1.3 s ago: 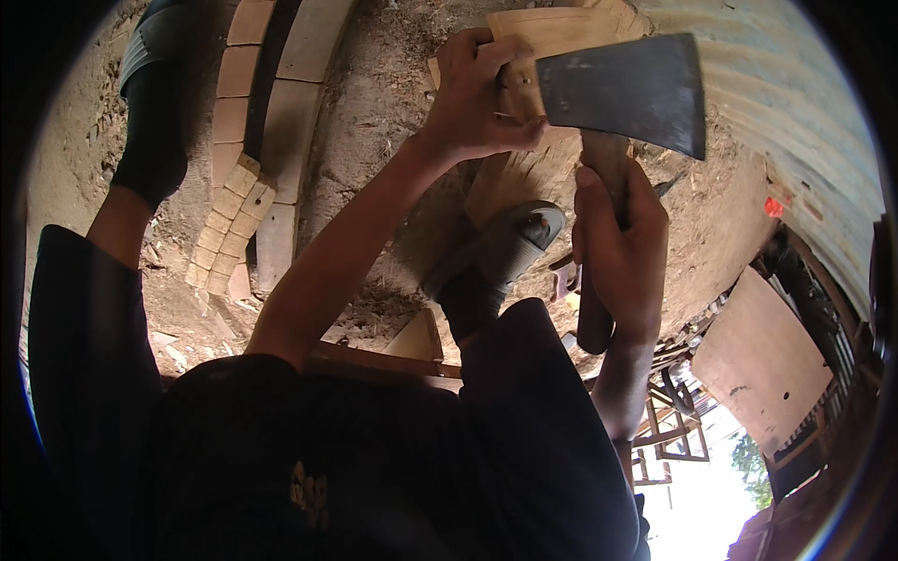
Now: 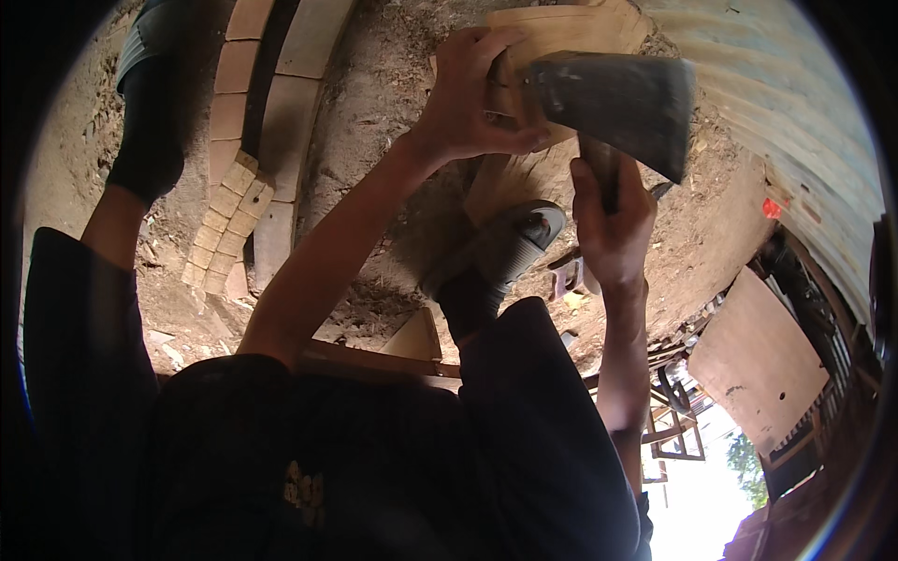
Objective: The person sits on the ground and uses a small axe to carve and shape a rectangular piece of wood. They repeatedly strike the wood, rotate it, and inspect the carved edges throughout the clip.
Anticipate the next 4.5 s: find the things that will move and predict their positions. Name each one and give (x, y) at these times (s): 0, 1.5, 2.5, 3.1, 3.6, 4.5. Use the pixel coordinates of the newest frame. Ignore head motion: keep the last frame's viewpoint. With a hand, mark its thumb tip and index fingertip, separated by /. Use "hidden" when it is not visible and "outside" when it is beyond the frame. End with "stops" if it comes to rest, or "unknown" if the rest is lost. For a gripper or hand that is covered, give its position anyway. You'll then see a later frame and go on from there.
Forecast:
small axe with wooden handle: (599, 146) (561, 225) hidden hidden hidden hidden
flat square wooden board: (564, 45) (567, 70) (565, 68) (589, 68) (588, 69) (573, 72)
left hand: (540, 141)/(520, 38) (532, 129)/(505, 24) (523, 156)/(486, 13) (531, 151)/(489, 4) (541, 157)/(531, 19) (528, 148)/(509, 47)
right hand: (572, 167)/(590, 135) (549, 230)/(545, 235) (590, 104)/(565, 94) (615, 104)/(584, 95) (601, 109)/(575, 97) (584, 109)/(554, 106)

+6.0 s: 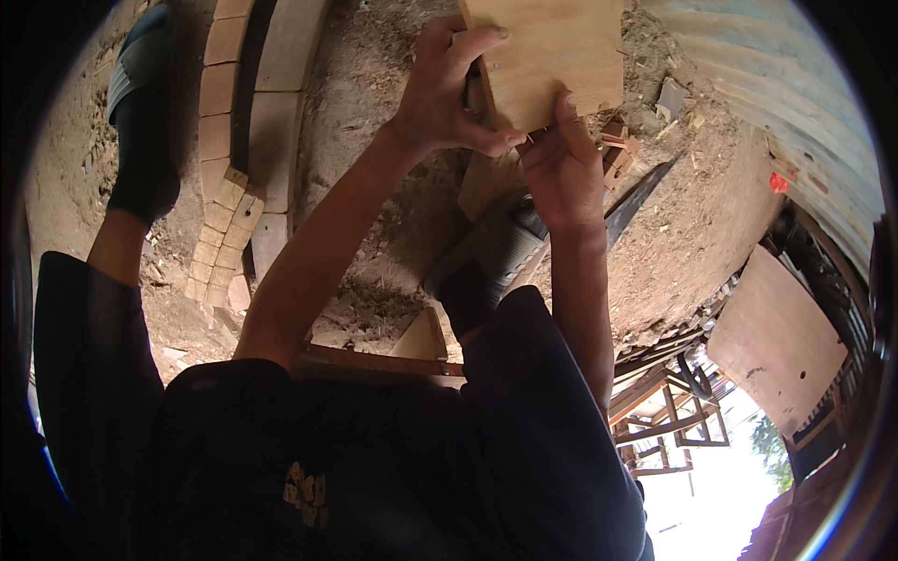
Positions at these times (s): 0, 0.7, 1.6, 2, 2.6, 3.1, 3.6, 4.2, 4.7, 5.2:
flat square wooden board: (550, 49) (625, 138) (547, 77) (551, 86) (551, 86) (559, 81) stops
thick wooden block: (476, 87) (488, 72) (477, 85) (487, 88) (483, 63) (500, 63) (500, 62) (492, 63) (498, 66) (488, 62)
left hand: (513, 137)/(501, 35) (480, 128)/(485, 13) (519, 154)/(528, 26) (536, 134)/(537, 31) (528, 85)/(506, 9) (544, 112)/(525, 45) (544, 109)/(522, 49) (535, 91)/(522, 47) (535, 93)/(524, 51) (514, 86)/(507, 60)
right hand: (573, 95)/(548, 71) (665, 107)/(639, 102) outside/(544, 22) (545, 0)/(547, 21) (554, 5)/(554, 16) (557, 1)/(559, 17) (556, 2)/(557, 17) outside/(549, 17) (611, 1)/outside (542, 234)/(559, 227)

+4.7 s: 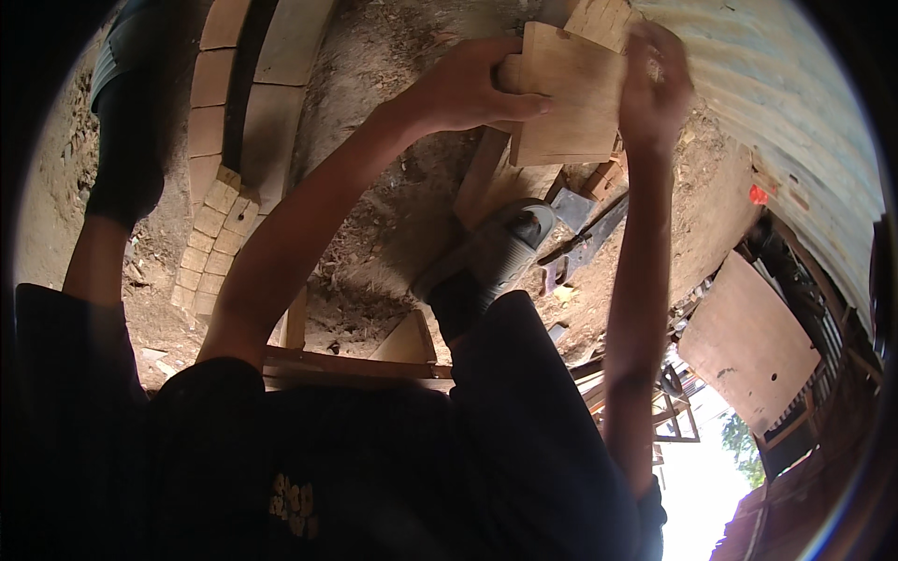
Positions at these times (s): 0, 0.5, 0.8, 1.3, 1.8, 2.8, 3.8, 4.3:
small axe with wooden handle: (564, 224) (558, 227) (557, 216) (610, 195) (589, 165) (596, 165) (617, 181) (580, 168)
flat square wooden board: (568, 95) (566, 96) (558, 96) (563, 89) (557, 65) (558, 60) (565, 98) (559, 70)
thick wooden block: (509, 76) (498, 70) (488, 70) (501, 73) (501, 74) (502, 75) (490, 109) (481, 101)
left hand: (547, 109)/(534, 61) (524, 98)/(516, 69) (523, 107)/(512, 64) (540, 109)/(535, 58) (539, 106)/(534, 59) (538, 109)/(534, 61) (545, 59)/(523, 72) (543, 41)/(534, 46)
right hand: (636, 28)/(633, 23) (527, 237)/(544, 229) (539, 231)/(538, 225) (577, 208)/(618, 175) (561, 185)/(607, 142) (562, 187)/(590, 159) (567, 189)/(600, 169) (543, 190)/(563, 186)

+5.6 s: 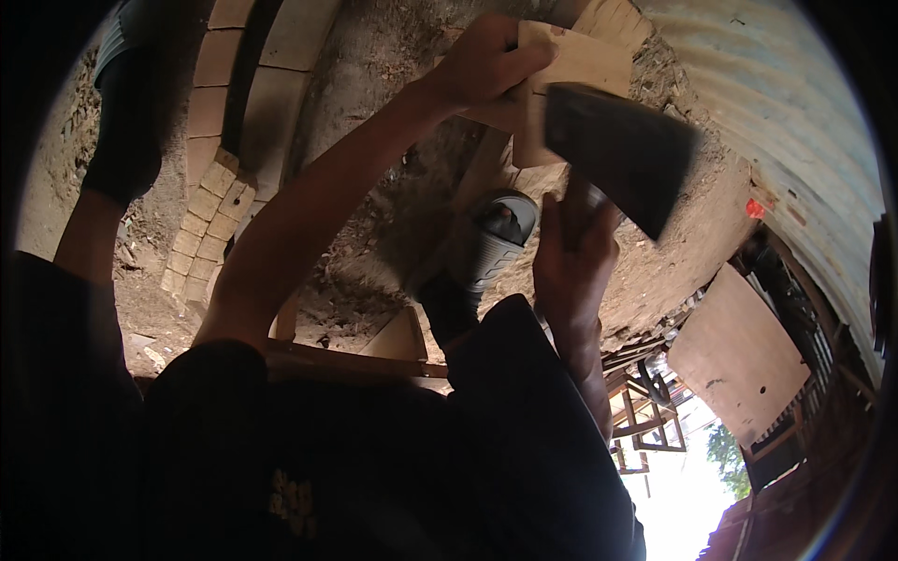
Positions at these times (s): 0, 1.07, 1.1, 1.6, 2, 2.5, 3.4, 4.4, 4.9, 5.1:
small axe with wooden handle: (585, 182) (571, 182) (570, 178) (598, 169) (594, 167) (630, 215) (598, 233) (556, 267) stops
flat square wooden board: (567, 76) (571, 76) (571, 71) (548, 80) (535, 88) (570, 95) (564, 95) (611, 157) (550, 139) (565, 143)
thick wooden block: (494, 109) (482, 112) (479, 108) (480, 101) (479, 104) (481, 101) (481, 100) (495, 257) (498, 101) (507, 122)
left hand: (551, 57)/(556, 60) (549, 58)/(547, 63) (550, 58)/(549, 64) (547, 49)/(551, 54) (544, 49)/(549, 53) (550, 50)/(556, 52) (522, 36)/(533, 32) (492, 142)/(482, 152) (425, 122)/(420, 121) (454, 168)/(454, 104)
right hand: (558, 200)/(598, 172) (543, 205)/(593, 166) (542, 205)/(591, 164) (563, 195)/(592, 172) (555, 200)/(599, 154) (558, 205)/(587, 182) (565, 248)/(565, 243) (577, 153)/(601, 114) (547, 150)/(529, 138) (556, 150)/(540, 136)

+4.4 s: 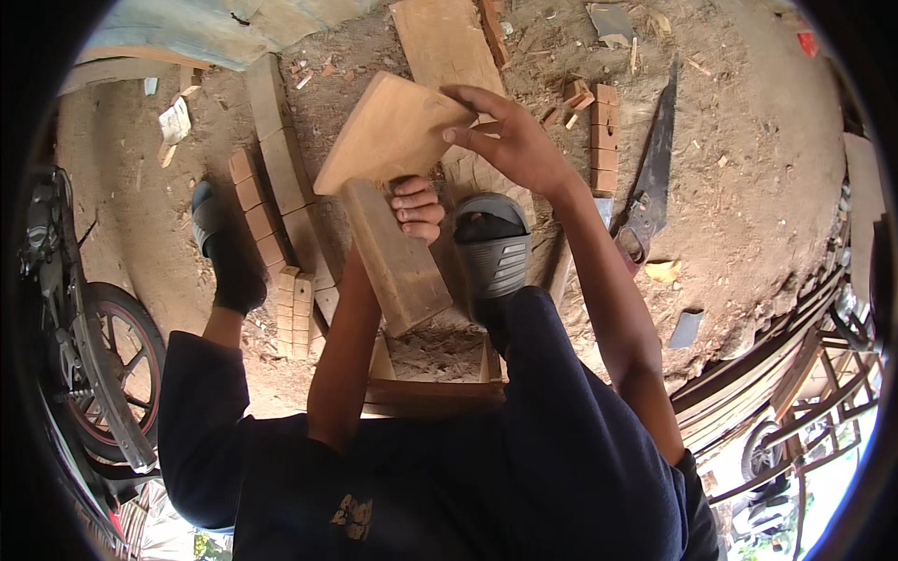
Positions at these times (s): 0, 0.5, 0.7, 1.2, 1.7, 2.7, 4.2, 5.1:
small axe with wooden handle: (579, 236) (579, 236) (579, 236) (579, 236) (576, 236) (573, 169) (579, 209) (556, 174)
flat square wooden board: (393, 133) (444, 141) (459, 133) (478, 134) (485, 132) (474, 125) (464, 129) (457, 141)
thick wooden block: (394, 255) (366, 158) (379, 165) (403, 143) (407, 140) (395, 136) (391, 127) (379, 152)
left hand: (393, 180)/(392, 191) (383, 193)/(399, 190) (427, 208)/(406, 165) (451, 181)/(417, 109) (519, 219)/(492, 160) (513, 174)/(468, 96) (431, 194)/(412, 146) (433, 196)/(401, 115)
right hand: (449, 136)/(449, 91) (488, 144)/(480, 145) (498, 137)/(490, 135) (519, 146)/(525, 142) (542, 247)/(570, 243) (536, 173)/(552, 167) (553, 213)/(566, 206) (528, 175)/(547, 152)

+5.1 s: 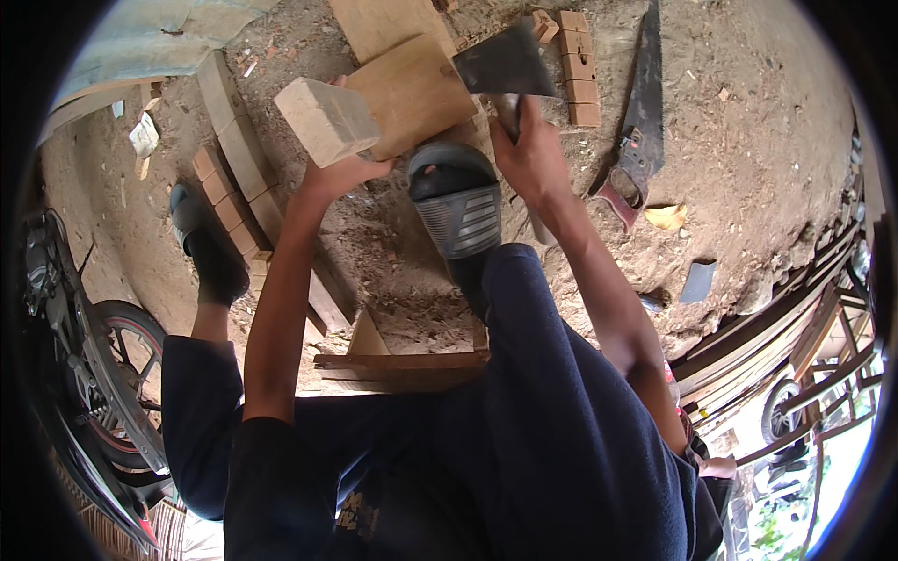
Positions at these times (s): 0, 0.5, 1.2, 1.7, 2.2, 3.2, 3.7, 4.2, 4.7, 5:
small axe with wooden handle: (508, 109) (510, 116) (537, 108) (501, 113) (549, 101) (523, 130) (518, 127) (541, 97) (520, 95) (521, 100)
flat square wooden board: (407, 94) (402, 97) (409, 101) (409, 102) (407, 108) (405, 119) (404, 119) (415, 88) (428, 97) (429, 102)
thick wooden block: (327, 121) (324, 119) (317, 93) (321, 92) (324, 93) (320, 84) (317, 86) (356, 72) (381, 72) (392, 73)
left hand: (396, 156)/(346, 79) (391, 156)/(346, 79) (385, 167)/(347, 78) (381, 171)/(355, 78) (378, 172)/(356, 77) (360, 175)/(357, 102) (360, 177)/(354, 107) (386, 156)/(356, 76) (399, 157)/(360, 70) (398, 153)/(361, 71)
right hand: (491, 119)/(511, 91) (493, 124)/(513, 96) (514, 116)/(534, 87) (496, 124)/(508, 102) (527, 109)/(546, 87) (515, 133)/(514, 101) (504, 136)/(513, 109) (523, 104)/(535, 114) (501, 101)/(516, 107) (501, 107)/(515, 115)

